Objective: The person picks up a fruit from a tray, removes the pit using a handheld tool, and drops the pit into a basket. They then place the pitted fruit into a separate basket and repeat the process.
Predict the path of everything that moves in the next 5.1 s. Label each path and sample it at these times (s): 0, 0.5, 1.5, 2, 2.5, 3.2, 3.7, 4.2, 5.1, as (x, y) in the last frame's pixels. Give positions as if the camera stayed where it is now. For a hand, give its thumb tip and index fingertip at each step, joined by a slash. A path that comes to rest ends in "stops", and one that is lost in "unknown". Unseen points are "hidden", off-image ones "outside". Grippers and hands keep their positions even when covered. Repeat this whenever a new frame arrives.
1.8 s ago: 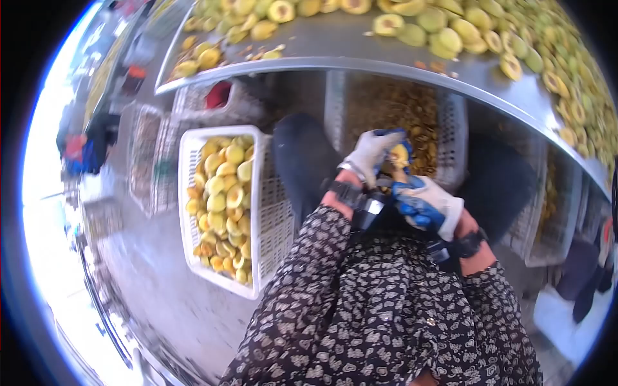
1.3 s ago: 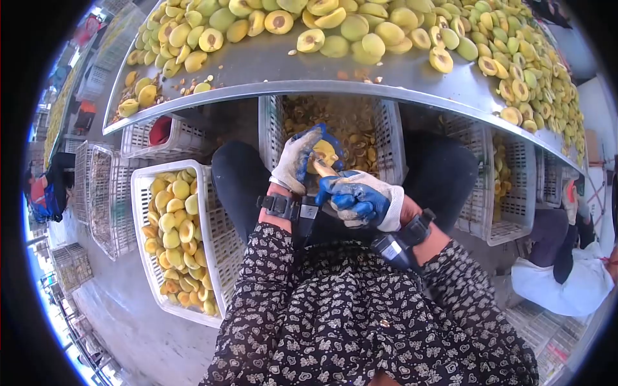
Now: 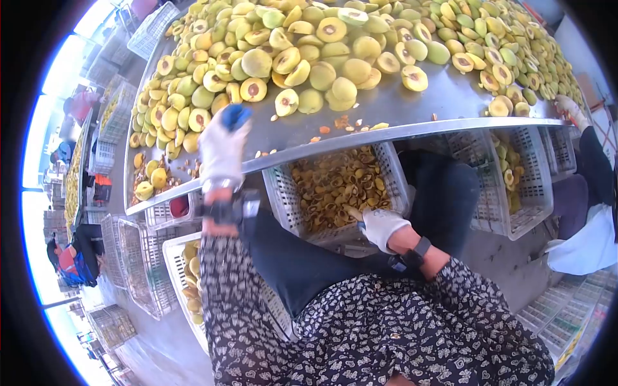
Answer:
wooden-handled pitting tool: (354, 213) (354, 208) (324, 203) (319, 219) (329, 219) (325, 220) (324, 226) (331, 190) (328, 230)
yellow-green peach half: (286, 102) (293, 123) (298, 198) (306, 206) (310, 209) (313, 208) (313, 215) (319, 216) (320, 214)
left hand: (245, 126)/(235, 111) (293, 120)/(285, 111) (282, 189)/(290, 170) (282, 185)/(301, 176) (290, 186)/(310, 180) (290, 187)/(312, 182) (292, 192)/(311, 193) (315, 210)/(316, 192) (299, 194)/(320, 195)
right hand: (367, 227)/(365, 217) (362, 224)/(365, 219) (331, 232)/(341, 217) (327, 245)/(335, 234) (333, 246)/(345, 238) (333, 245)/(341, 236) (328, 247)/(336, 247) (327, 214)/(337, 209) (336, 254)/(343, 245)

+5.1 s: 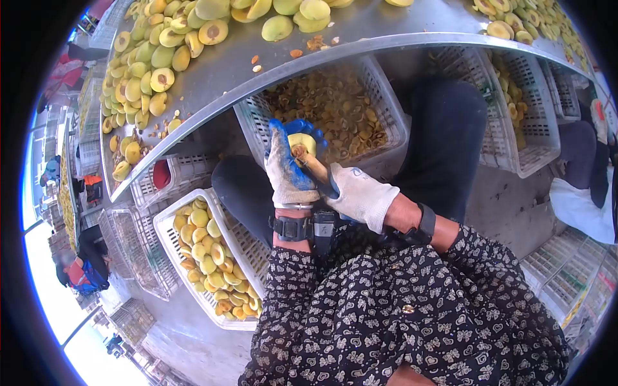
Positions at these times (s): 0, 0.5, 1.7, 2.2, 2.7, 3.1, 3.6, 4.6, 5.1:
wooden-handled pitting tool: (314, 166) (312, 175) (340, 138) (342, 132) (346, 128) (351, 125) (322, 130) (318, 169) (338, 147)
yellow-green peach half: (277, 28) (277, 28) (277, 28) (281, 25) (307, 43) (307, 34) (267, 134) (304, 145) hidden
left hand: (272, 127)/(298, 126) (286, 125)/(308, 132) (157, 218)/(153, 217) (289, 33)/(269, 15) (276, 28)/(270, 28) (309, 29)/(295, 24) (230, 124)/(256, 102) (282, 113)/(298, 121) (188, 245)/(185, 247)
right hand: (326, 193)/(334, 182) (325, 193)/(329, 202) (350, 154)/(355, 150) (353, 147)/(357, 145) (350, 147)/(357, 145) (355, 144)/(361, 142) (331, 157)/(342, 150) (339, 178)/(330, 199) (350, 157)/(344, 150)

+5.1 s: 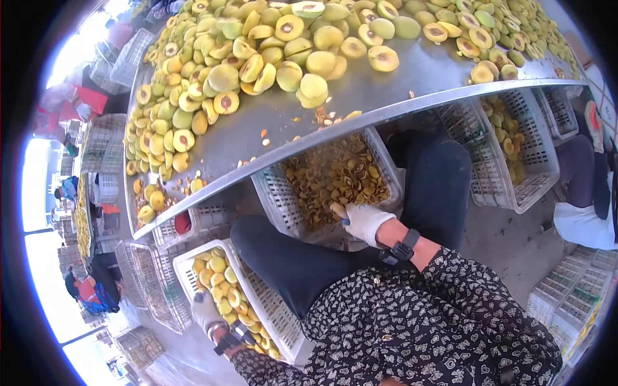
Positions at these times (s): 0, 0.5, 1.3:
wooden-handled pitting tool: (338, 209) (340, 207) (306, 198)
yellow peach half: (313, 87) (318, 83) (272, 185)
left hand: (207, 287)/(204, 288) (327, 94)/(316, 62) (252, 182)/(269, 163)
right hand: (349, 218)/(345, 211) (346, 220)/(353, 215) (316, 223)/(328, 213)

